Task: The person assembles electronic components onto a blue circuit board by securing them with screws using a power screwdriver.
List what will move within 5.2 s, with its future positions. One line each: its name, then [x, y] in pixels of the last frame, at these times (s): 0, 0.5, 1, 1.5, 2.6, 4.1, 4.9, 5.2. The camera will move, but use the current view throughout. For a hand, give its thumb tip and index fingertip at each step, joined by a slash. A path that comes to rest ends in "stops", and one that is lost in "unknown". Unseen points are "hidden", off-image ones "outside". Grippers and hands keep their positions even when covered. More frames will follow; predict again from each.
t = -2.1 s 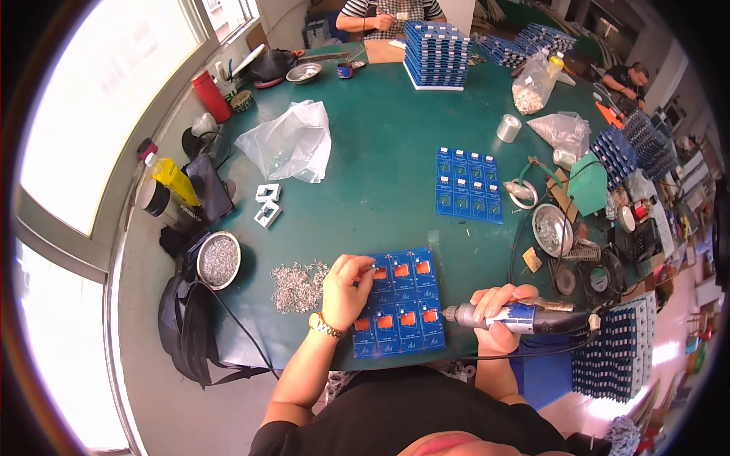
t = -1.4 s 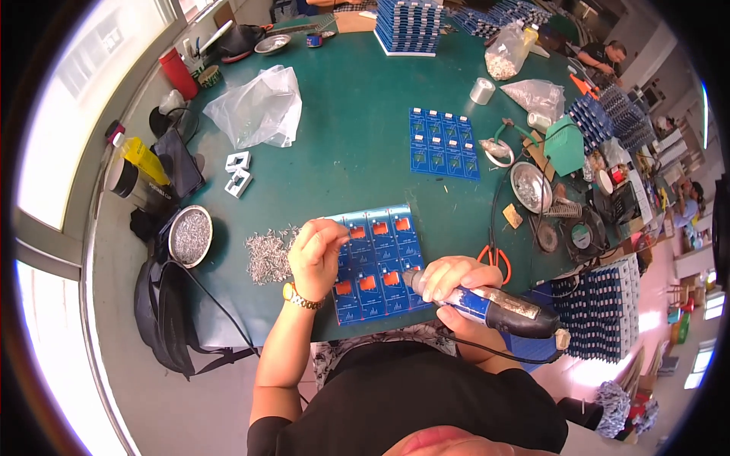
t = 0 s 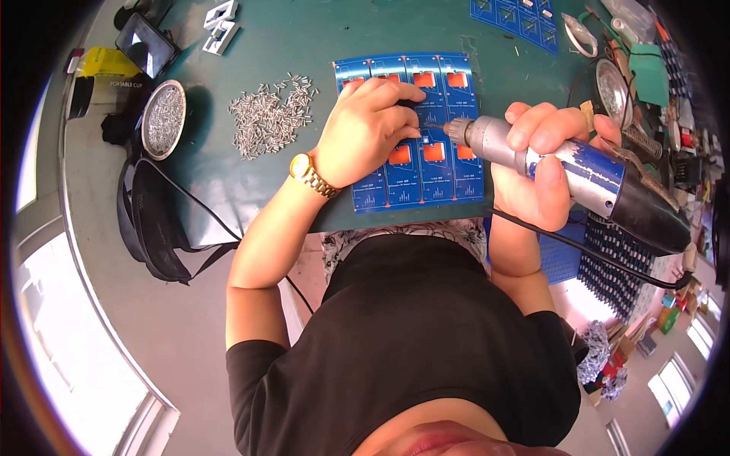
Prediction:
blue and black power screwdriver: [576, 173] [572, 171] [553, 168] [541, 136] [519, 113] [563, 188] [533, 179] [522, 172]
left hand: [407, 132]/[407, 124] [406, 137]/[409, 125] [399, 132]/[404, 122] [316, 89]/[305, 76] [314, 82]/[309, 60] [369, 117]/[366, 110] [379, 137]/[381, 130] [383, 138]/[385, 132]
right hand: [545, 162]/[613, 110] [547, 159]/[598, 111] [496, 162]/[564, 105] [442, 129]/[487, 72] [427, 99]/[489, 52] [506, 179]/[559, 113] [465, 161]/[537, 109] [459, 158]/[534, 104]

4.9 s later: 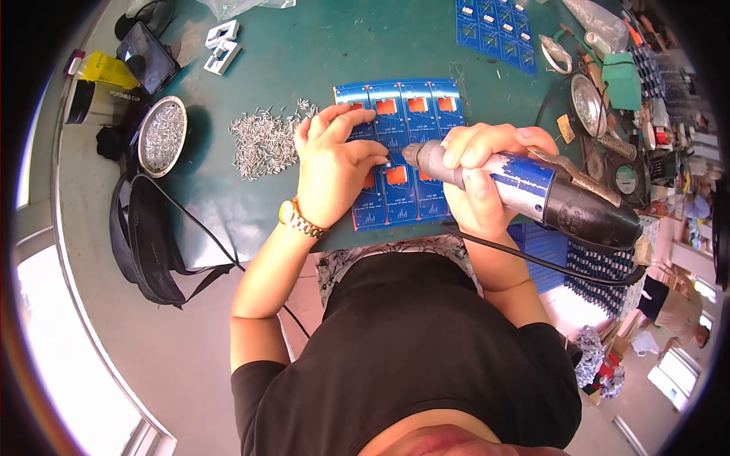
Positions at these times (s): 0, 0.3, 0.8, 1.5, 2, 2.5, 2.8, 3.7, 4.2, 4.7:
blue and black power screwdriver: [525, 187] [515, 181] [511, 170] [476, 119] [468, 112] [569, 178] [575, 222] [593, 268] [589, 248] [586, 234]
left hand: [376, 159]/[379, 152] [379, 160]/[381, 154] [380, 166]/[382, 158] [323, 136]/[311, 135] [311, 128]/[309, 117] [314, 126]/[303, 129] [317, 124]/[309, 125] [443, 178]/[436, 173] [439, 183]/[435, 178] [440, 189]/[437, 183]
right hand: [466, 175]/[525, 128] [460, 173]/[522, 123] [456, 178]/[513, 110] [409, 134]/[463, 61] [393, 138]/[439, 65] [548, 176]/[586, 121] [559, 229]/[597, 180] [574, 270]/[621, 237] [561, 246]/[610, 212] [556, 237]/[602, 197]

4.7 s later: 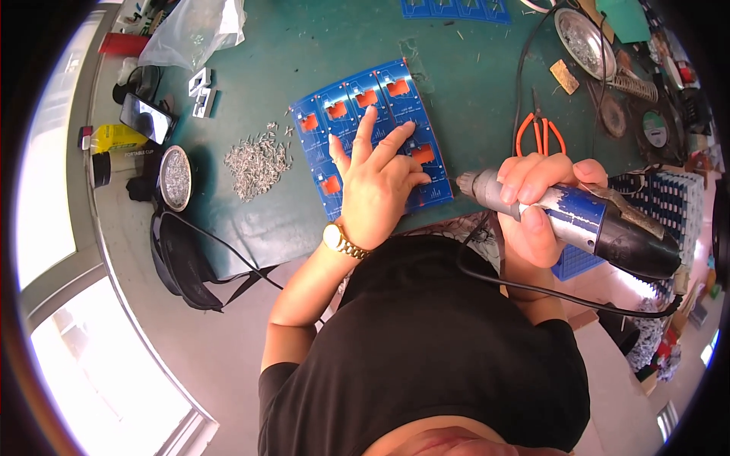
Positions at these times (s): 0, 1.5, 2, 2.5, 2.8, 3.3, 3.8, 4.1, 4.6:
blue and black power screwdriver: [570, 214] [459, 229] [506, 196] [515, 295] [540, 252] [521, 220] [500, 233] [466, 238] [442, 227]
left hand: [419, 176]/[412, 171] [271, 154]/[266, 152] [291, 146]/[285, 144] [415, 171]/[411, 163] [418, 178]/[413, 170] [408, 183]/[406, 172] [407, 183]/[406, 171] [309, 165]/[299, 156] [300, 159]/[290, 156]
right hand: [528, 221]/[587, 157] [409, 217]/[422, 180] [472, 214]/[526, 142] [467, 290]/[504, 274] [505, 272]/[550, 223] [489, 239]/[540, 170] [460, 251]/[520, 198] [425, 246]/[457, 204] [407, 226]/[413, 180]

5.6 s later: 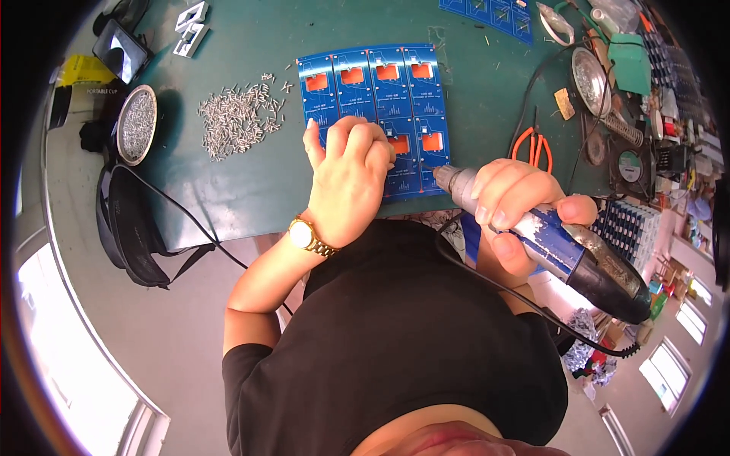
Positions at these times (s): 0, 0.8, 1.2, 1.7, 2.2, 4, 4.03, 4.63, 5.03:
blue and black power screwdriver: [547, 239] [517, 232] [514, 228] [472, 226] [470, 214] [511, 216] [508, 214] [449, 200] [467, 208]
left hand: [381, 161]/[385, 155] [383, 170]/[383, 165] [382, 175]/[384, 166] [258, 119]/[254, 117] [273, 119]/[273, 113] [371, 171]/[376, 159] [371, 171]/[377, 160] [257, 114]/[252, 106] [257, 110]/[250, 112]
right hand: [487, 241]/[573, 208] [471, 243]/[562, 192] [466, 233]/[558, 181] [412, 212]/[455, 172] [415, 209]/[479, 156] [461, 225]/[547, 168] [459, 225]/[546, 165] [378, 198]/[428, 137] [420, 210]/[500, 149]

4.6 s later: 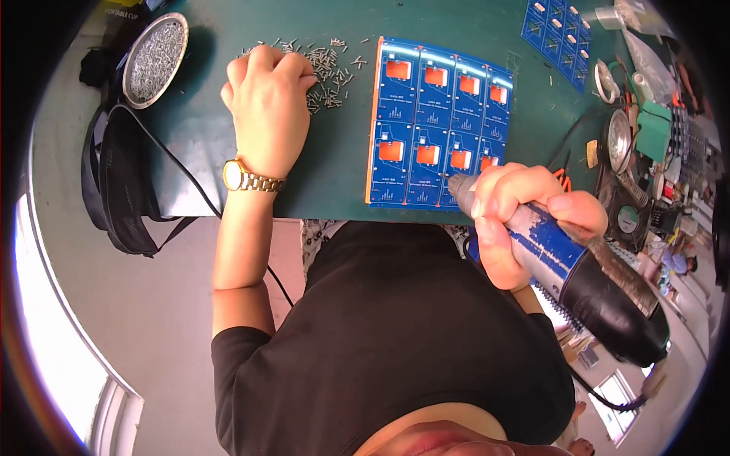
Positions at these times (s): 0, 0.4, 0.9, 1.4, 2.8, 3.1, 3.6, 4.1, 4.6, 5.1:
blue and black power screwdriver: [550, 253] [551, 257] [560, 305] [566, 302] [570, 288] [571, 289] [571, 285] [564, 270] [551, 265] [529, 283]
left hand: [308, 79]/[306, 68] [313, 75]/[304, 75] [315, 90]/[308, 83] [313, 83]/[308, 82] [397, 168]/[401, 164] [399, 165]/[402, 165] [401, 165]/[406, 162] [391, 169]/[394, 162] [394, 170]/[401, 164] [403, 175]/[408, 168]
right hand: [463, 221]/[564, 205] [496, 240]/[597, 227] [513, 302]/[586, 296] [530, 302]/[600, 282] [520, 284]/[593, 257] [518, 285]/[594, 258] [517, 278]/[590, 253] [517, 254]/[599, 240] [501, 258]/[579, 232] [470, 278]/[560, 283]

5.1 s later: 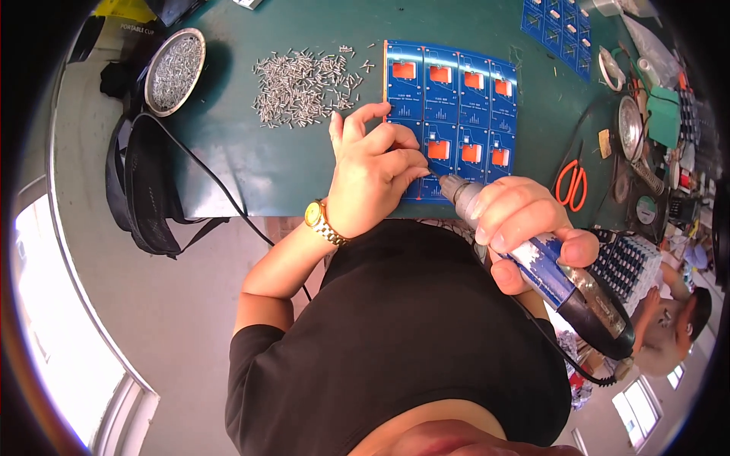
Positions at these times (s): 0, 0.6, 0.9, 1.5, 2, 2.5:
blue and black power screwdriver: [540, 263] [537, 258] [526, 245] [533, 219] [676, 280] [579, 110]
blue circuit board with orange components: [454, 123] [454, 123] [454, 123] [454, 123] [454, 123] [421, 112]
left hand: [415, 172]/[420, 165] [415, 176]/[419, 166] [420, 187]/[428, 146] [417, 190]/[427, 157] [365, 110]/[396, 90] [394, 72]/[386, 31]
right hand: [481, 264]/[570, 257] [471, 260]/[554, 249] [454, 221]/[537, 193] [458, 213]/[536, 165] [659, 279]/[693, 251] [568, 130]/[584, 127]

